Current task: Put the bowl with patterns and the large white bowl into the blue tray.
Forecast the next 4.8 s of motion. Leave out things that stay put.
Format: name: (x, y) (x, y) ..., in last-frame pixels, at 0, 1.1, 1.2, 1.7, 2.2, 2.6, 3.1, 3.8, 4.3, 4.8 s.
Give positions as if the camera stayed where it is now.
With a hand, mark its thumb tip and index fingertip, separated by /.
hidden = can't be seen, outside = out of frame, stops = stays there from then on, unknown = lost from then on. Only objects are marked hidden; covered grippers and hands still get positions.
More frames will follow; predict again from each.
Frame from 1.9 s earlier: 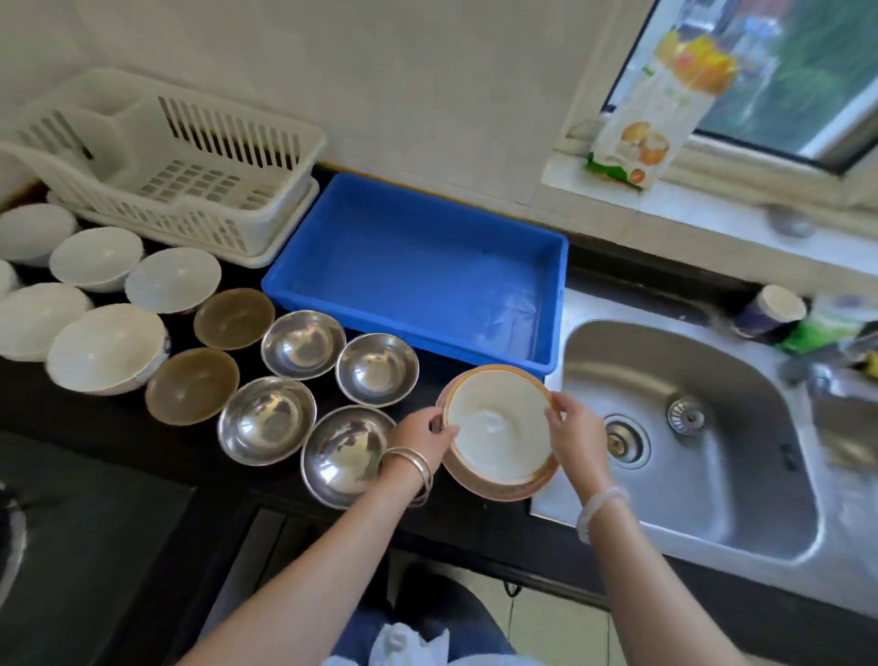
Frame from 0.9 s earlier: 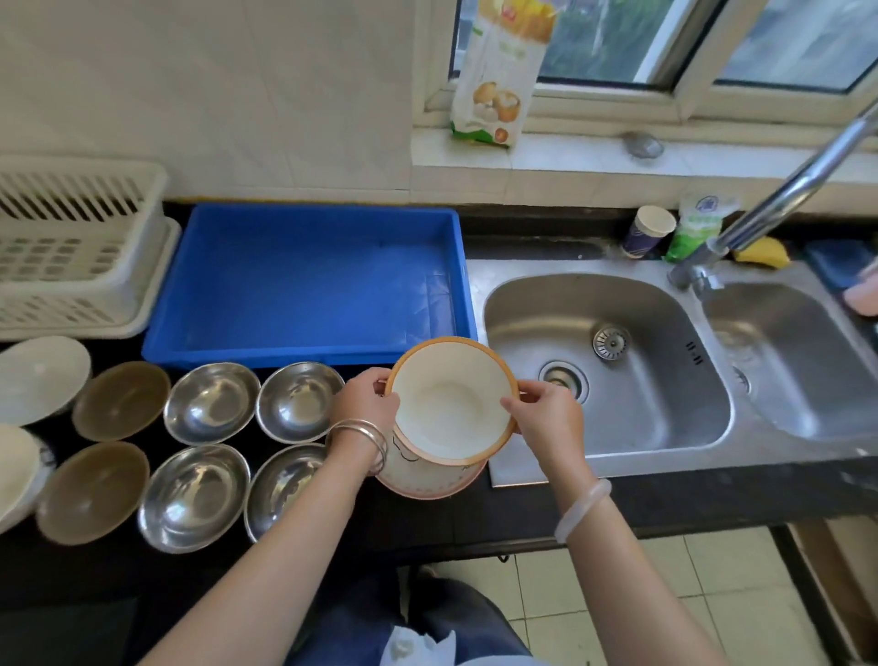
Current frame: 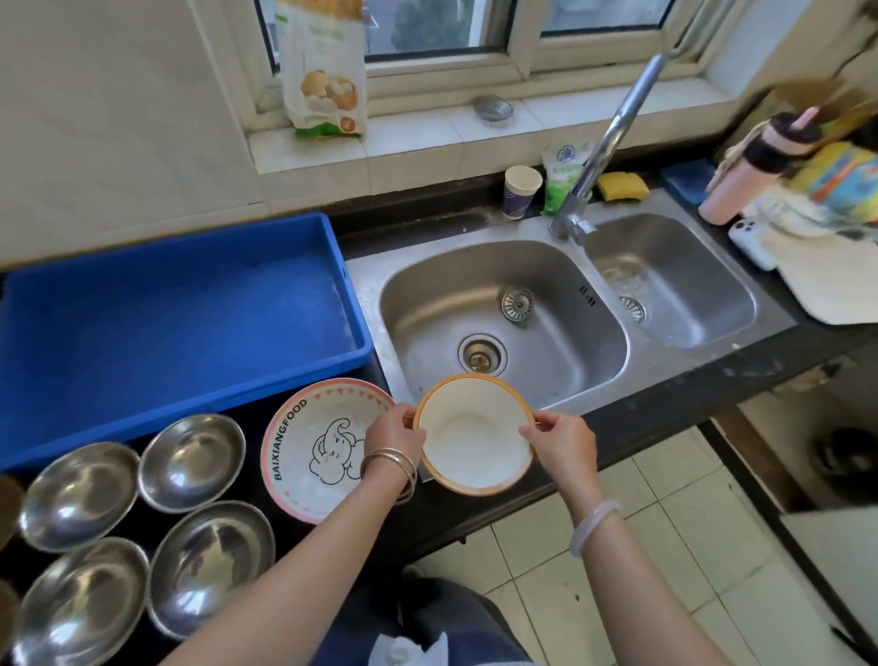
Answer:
elephant-patterned bowl with pink rim: (333, 450) (336, 452) (335, 453) (272, 417) (121, 335) (106, 344) (102, 345) (80, 314) stops
left hand: (422, 428)/(425, 413) (302, 476)/(255, 447) (282, 486)/(269, 453) (198, 444)/(197, 423) (56, 375)/(65, 363) (46, 379)/(62, 368) (68, 387)/(78, 383) (49, 354)/(63, 351) (69, 371)/(70, 363) (317, 393)/(322, 383)
right hand: (520, 426)/(522, 418) (367, 394)/(365, 395) (371, 395)/(361, 394) (332, 364)/(314, 353) (208, 312)/(201, 297) (179, 322)/(180, 315) (166, 342)/(174, 341) (142, 317)/(154, 316) (157, 319)/(166, 317) (397, 361)/(393, 355)

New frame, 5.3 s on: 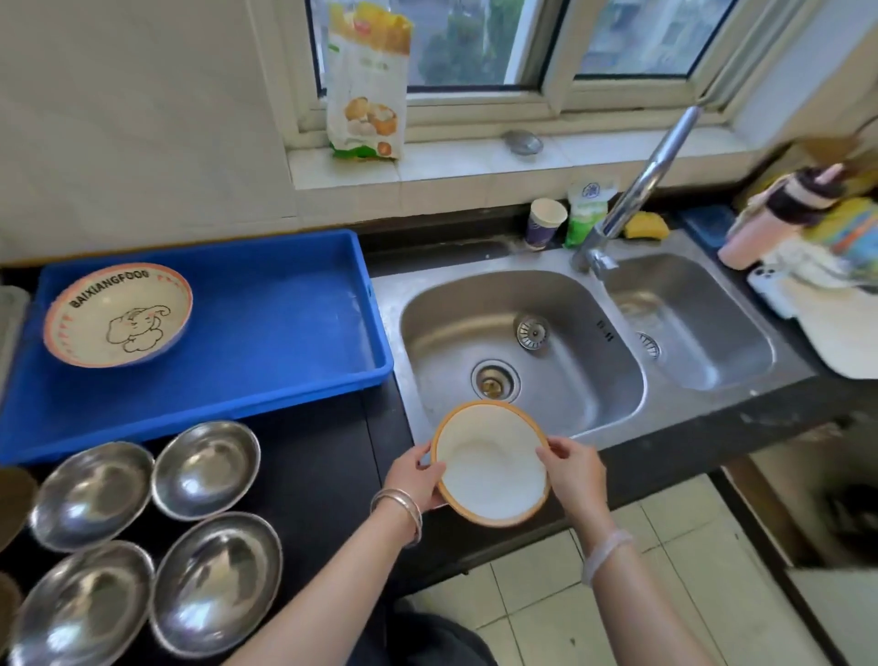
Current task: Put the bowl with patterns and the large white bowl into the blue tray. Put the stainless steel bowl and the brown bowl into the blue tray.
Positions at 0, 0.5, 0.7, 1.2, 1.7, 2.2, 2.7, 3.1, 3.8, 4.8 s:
large white bowl with orange rim: (490, 463) (385, 407) (296, 371) (113, 305) stops
stainless steel bowl: (206, 470) (206, 470) (206, 470) (206, 470) (206, 470) (206, 470) (206, 470) (206, 470) (210, 462) (255, 496)
stainless steel bowl: (215, 584) (215, 584) (215, 584) (215, 584) (215, 584) (215, 584) (215, 584) (215, 584) (245, 561) (261, 505)
left hand: (442, 464)/(434, 440) (327, 411)/(325, 400) (226, 388)/(229, 377) (48, 339)/(46, 327) (49, 339)/(58, 330) (57, 342)/(54, 325) (71, 392)/(69, 385) (171, 538)/(166, 520) (188, 538)/(190, 531) (206, 519)/(210, 501)
right hand: (535, 444)/(532, 446) (438, 386)/(438, 381) (353, 346)/(353, 346) (172, 275)/(156, 277) (168, 283)/(175, 292) (155, 277)/(160, 272) (169, 303)/(161, 304) (251, 430)/(257, 438) (263, 450)/(248, 460) (297, 470)/(304, 467)

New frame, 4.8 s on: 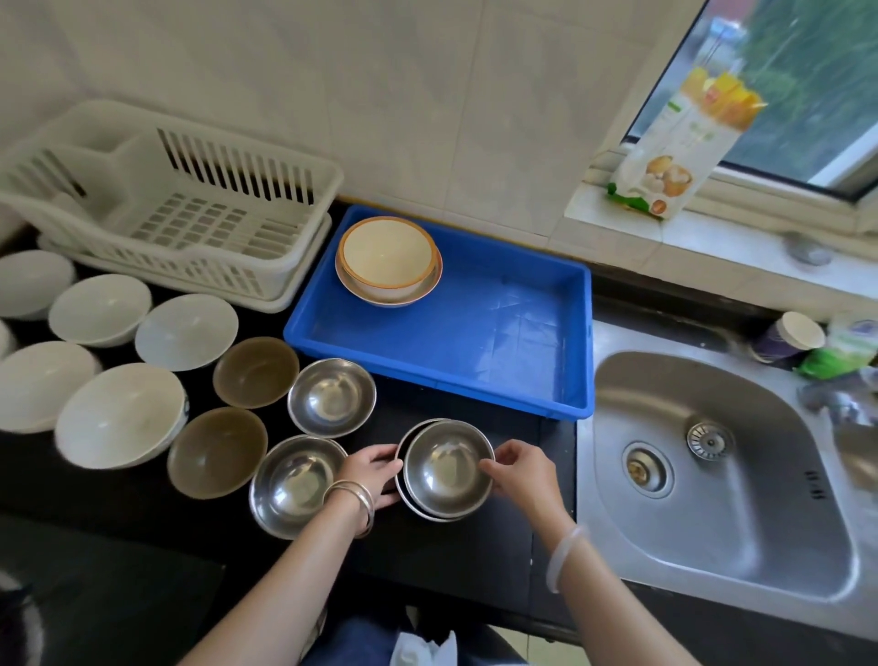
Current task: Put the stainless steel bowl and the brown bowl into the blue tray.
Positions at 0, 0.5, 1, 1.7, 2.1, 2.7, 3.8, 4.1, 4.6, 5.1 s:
stainless steel bowl: (449, 468) (445, 468) (476, 391) (496, 318) (486, 291) (481, 274) stops
stainless steel bowl: (439, 475) (446, 477) (475, 400) (492, 328) (483, 301) (479, 282) stops
stainless steel bowl: (332, 397) (332, 397) (332, 397) (332, 397) (332, 397) (332, 397) (332, 397) (332, 399) (329, 439) (315, 484)
stainless steel bowl: (298, 486) (298, 486) (298, 486) (298, 486) (298, 486) (298, 486) (298, 486) (305, 484) (315, 490) (322, 485)
left hand: (401, 463)/(403, 449) (405, 460)/(405, 445) (431, 381)/(434, 371) (462, 312)/(461, 310) (457, 295)/(457, 299) (457, 284)/(458, 288) (294, 477)/(286, 462) (267, 516)/(253, 507) (272, 510)/(272, 499) (276, 513)/(277, 499)
right hand: (481, 463)/(490, 464) (474, 459)/(476, 456) (510, 382)/(509, 390) (527, 321)/(518, 319) (517, 299)/(509, 298) (512, 285)/(504, 289) (380, 407)/(385, 400) (368, 401)/(361, 407) (371, 429)/(365, 440) (358, 459)/(358, 458)

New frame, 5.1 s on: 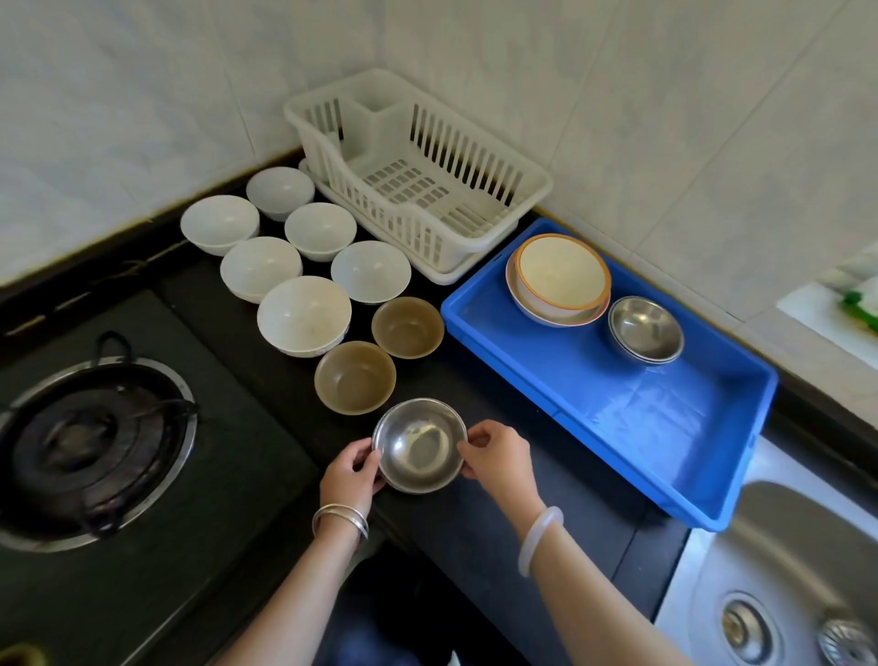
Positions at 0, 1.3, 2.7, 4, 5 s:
stainless steel bowl: (420, 444) (654, 331) (656, 321) stops
stainless steel bowl: (417, 449) (649, 336) (651, 325) stops
brown bowl: (407, 327) (407, 327) (407, 327) (411, 329) (358, 378)
left hand: (376, 450)/(381, 439) (614, 320)/(620, 317) (625, 323)/(618, 321) (328, 395)/(317, 380) (322, 395)/(321, 387)
right hand: (461, 443)/(462, 441) (686, 352)/(680, 347) (687, 344)/(680, 338) (440, 346)/(431, 346) (393, 368)/(401, 365)

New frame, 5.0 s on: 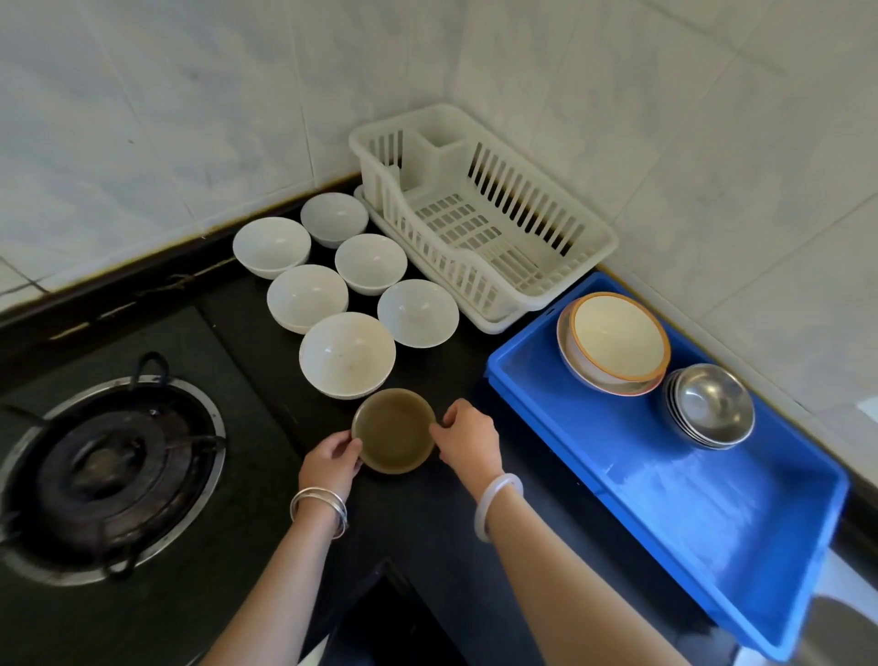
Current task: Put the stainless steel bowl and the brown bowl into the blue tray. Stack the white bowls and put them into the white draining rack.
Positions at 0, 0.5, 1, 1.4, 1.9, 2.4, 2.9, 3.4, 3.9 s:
brown bowl: (395, 430) (457, 412) (687, 462) (748, 504) (762, 485) (767, 467) stops
brown bowl: (392, 434) (455, 418) (679, 466) (739, 508) (754, 487) (761, 470) stops
left hand: (356, 441)/(354, 430) (419, 415)/(417, 401) (654, 456)/(655, 444) (717, 493)/(715, 487) (730, 479)/(749, 484) (740, 468)/(743, 466) (727, 471)/(719, 461) (515, 411)/(511, 387) (316, 376)/(294, 343)
right hand: (433, 423)/(441, 420) (499, 418)/(493, 408) (714, 504)/(707, 486) (749, 547)/(739, 531) (769, 521)/(760, 510) (782, 505)/(776, 493) (790, 512)/(773, 502) (571, 412)/(555, 419) (437, 337)/(439, 343)

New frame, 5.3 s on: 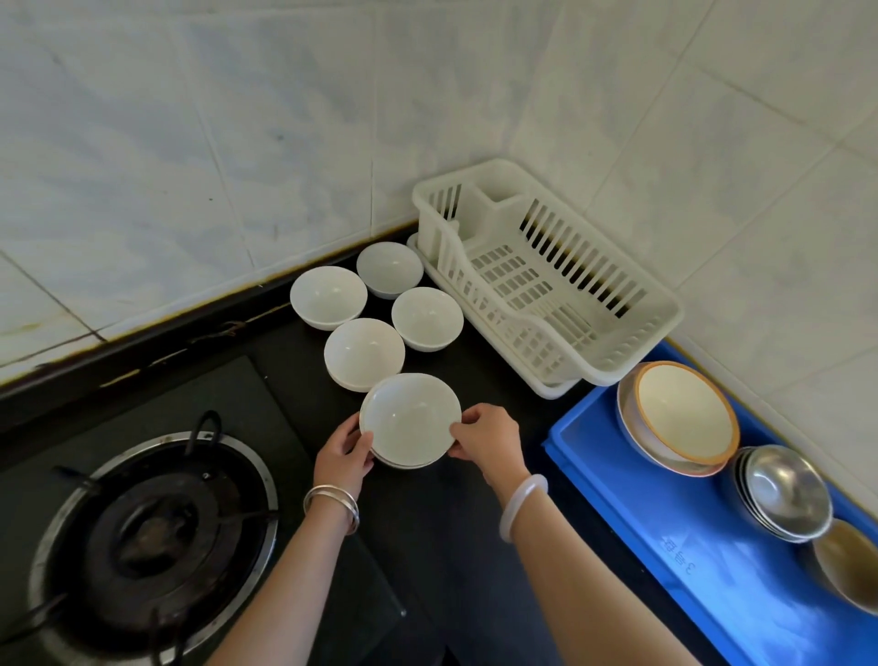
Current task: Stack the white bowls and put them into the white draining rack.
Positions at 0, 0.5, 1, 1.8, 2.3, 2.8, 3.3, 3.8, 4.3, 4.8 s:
small white bowl: (410, 417) (407, 418) (482, 292) (526, 239) stops
white bowl with blue markings: (407, 427) (405, 427) (478, 304) (523, 249) stops
small white bowl: (427, 317) (427, 317) (427, 317) (427, 317) (427, 317) (427, 317) (427, 317) (428, 321) (402, 307) (368, 350)
left hand: (370, 433)/(361, 411) (369, 429)/(365, 413) (438, 292)/(437, 282) (495, 238)/(499, 238) (496, 244)/(495, 242) (493, 236)/(493, 242) (417, 293)/(414, 281) (331, 366)/(323, 344) (328, 363)/(326, 350) (327, 359)/(328, 356)
right hand: (453, 428)/(455, 422) (442, 430)/(438, 414) (520, 308)/(515, 297) (550, 259)/(544, 259) (550, 254)/(542, 258) (568, 246)/(550, 253) (476, 289)/(463, 298) (449, 343)/(447, 340) (434, 321)/(427, 322) (404, 348)/(398, 352)

